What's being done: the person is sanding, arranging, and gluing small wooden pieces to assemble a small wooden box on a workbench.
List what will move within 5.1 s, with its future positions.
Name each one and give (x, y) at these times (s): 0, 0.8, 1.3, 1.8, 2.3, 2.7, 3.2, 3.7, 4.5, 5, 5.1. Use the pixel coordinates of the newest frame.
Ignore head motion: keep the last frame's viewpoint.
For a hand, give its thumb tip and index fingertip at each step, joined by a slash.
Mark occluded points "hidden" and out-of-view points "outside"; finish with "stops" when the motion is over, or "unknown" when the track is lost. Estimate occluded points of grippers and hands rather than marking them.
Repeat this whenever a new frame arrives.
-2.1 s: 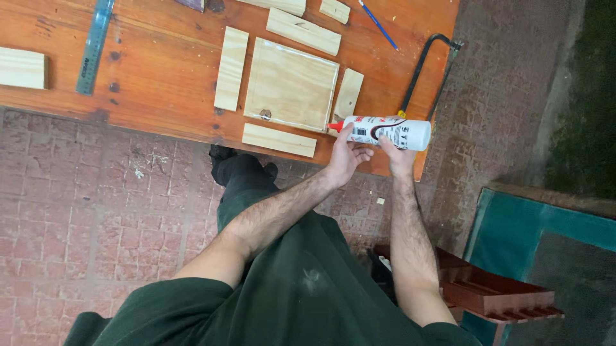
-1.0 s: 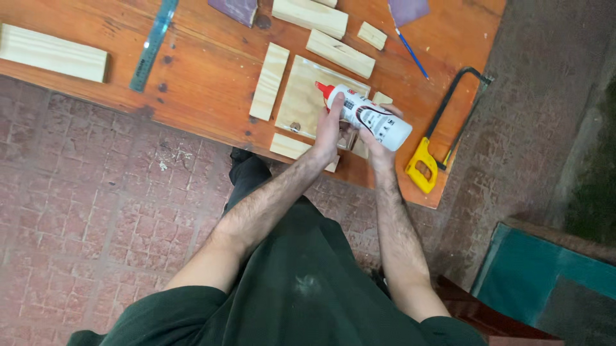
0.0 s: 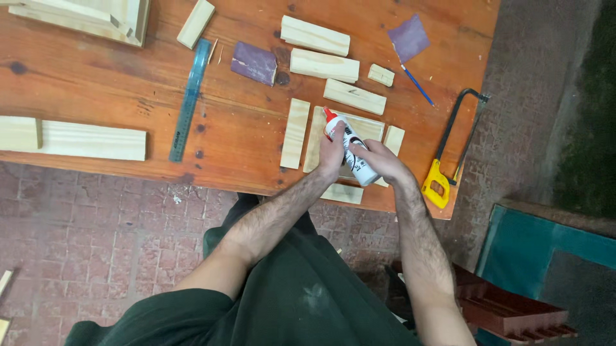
white glue bottle with red nozzle: (351, 150) (346, 146) (348, 147) (350, 146) (349, 145) (351, 149) (351, 150) (352, 154) (351, 158) (352, 162) (352, 163)
left hand: (349, 122)/(344, 133) (340, 117)/(338, 134) (341, 118)/(340, 135) (340, 116)/(341, 134) (338, 117)/(340, 133) (339, 120)/(341, 135) (337, 120)/(340, 134) (335, 126)/(340, 141) (333, 134)/(338, 149) (332, 138)/(336, 150) (332, 140)/(336, 151)
right hand: (346, 144)/(353, 152) (342, 142)/(349, 150) (344, 140)/(352, 149) (344, 140)/(352, 148) (344, 141)/(351, 148) (346, 143)/(353, 150) (344, 145)/(353, 151) (344, 150)/(353, 155) (345, 157)/(353, 162) (343, 162)/(353, 165) (344, 164)/(354, 166)

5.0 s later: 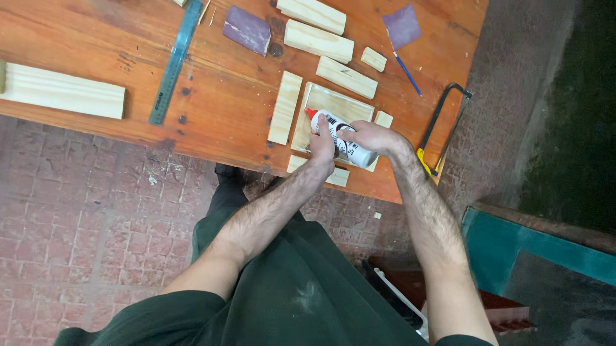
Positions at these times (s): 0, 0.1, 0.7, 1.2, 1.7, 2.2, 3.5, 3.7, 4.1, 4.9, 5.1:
white glue bottle with red nozzle: (344, 138) (344, 140) (344, 145) (344, 149) (344, 153) (344, 157) (344, 164) (345, 164) (355, 167) (386, 161) (400, 154)
left hand: (326, 111)/(328, 127) (326, 113)/(327, 128) (322, 122)/(329, 135) (321, 127)/(332, 140) (318, 133)/(331, 145) (317, 138)/(330, 149) (314, 148)/(332, 157) (316, 149)/(332, 158) (329, 144)/(338, 154) (400, 159)/(374, 143) (416, 166)/(394, 139)
right hand: (335, 137)/(344, 142) (336, 139)/(345, 143) (335, 144)/(345, 147) (333, 153)/(347, 154) (332, 161)/(346, 157) (332, 166)/(345, 162) (332, 169)/(346, 164) (334, 172)/(348, 170) (347, 174)/(359, 167) (373, 177)/(378, 154) (385, 169)/(392, 147)

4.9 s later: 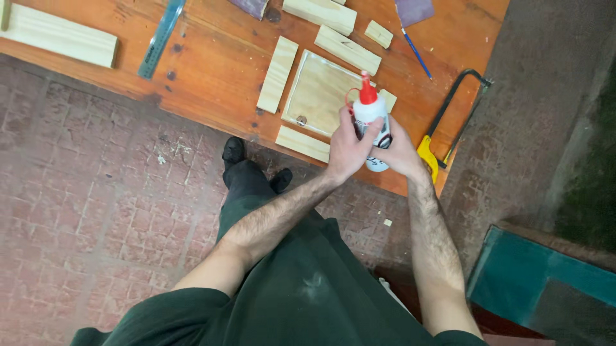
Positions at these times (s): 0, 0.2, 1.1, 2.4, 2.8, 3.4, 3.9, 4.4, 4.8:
white glue bottle with red nozzle: (372, 129) (394, 121) (419, 120) (430, 139) (430, 136) (442, 55) (427, 44) (427, 38) (427, 38)
left hand: (383, 121)/(359, 108) (402, 131)/(381, 103) (397, 72)/(398, 72) (446, 81)/(441, 78) (452, 72)/(449, 72) (364, 34)/(377, 21) (263, 61)/(259, 52) (309, 33)/(314, 23) (311, 42)/(316, 31)
right hand: (360, 149)/(367, 125) (374, 142)/(383, 117) (380, 139)/(395, 115) (385, 150)/(393, 133) (381, 145)/(384, 132) (404, 62)/(421, 48) (389, 58)/(413, 49) (362, 59)/(362, 37) (355, 64)/(362, 48)

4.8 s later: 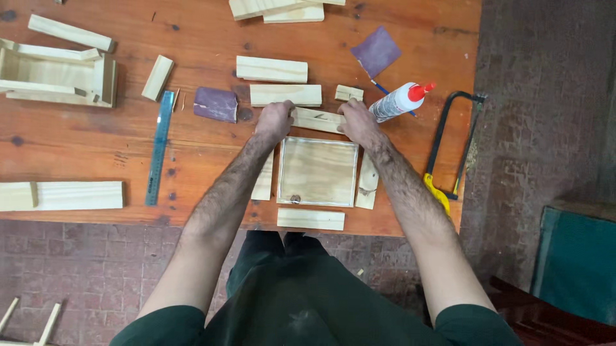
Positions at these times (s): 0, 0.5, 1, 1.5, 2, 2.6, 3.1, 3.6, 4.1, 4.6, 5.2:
pine slat with dark streak: (317, 120) (318, 122) (320, 135) (320, 137) (319, 138) (319, 141) (318, 141) (318, 141) (318, 139) (318, 143) (322, 143)
left hand: (291, 120)/(293, 108) (288, 119)/(289, 107) (287, 131)/(288, 124) (287, 134)/(291, 126) (286, 136)/(290, 127) (293, 140)/(291, 132) (303, 135)/(299, 137) (304, 137)/(300, 138) (304, 136)/(301, 137) (311, 134)/(306, 136) (318, 140)/(311, 141)
right hand: (337, 129)/(339, 113) (340, 129)/(340, 116) (347, 141)/(344, 130) (348, 144)/(344, 133) (346, 147)/(342, 134) (340, 148)/(336, 136) (335, 140)/(329, 142) (336, 142)/(330, 139) (336, 140)/(331, 139) (346, 129)/(336, 126) (342, 140)/(336, 138)

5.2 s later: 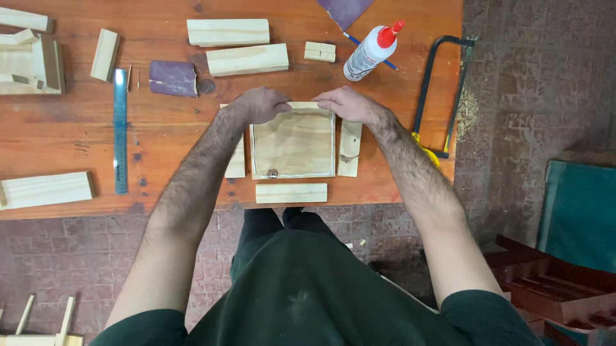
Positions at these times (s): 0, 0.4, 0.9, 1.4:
left hand: (293, 106)/(287, 108) (294, 106)/(287, 107) (293, 101)/(289, 102) (257, 92)/(258, 93)
right hand: (316, 101)/(312, 101) (316, 102)/(312, 103) (316, 101)/(312, 102) (331, 94)/(323, 91)

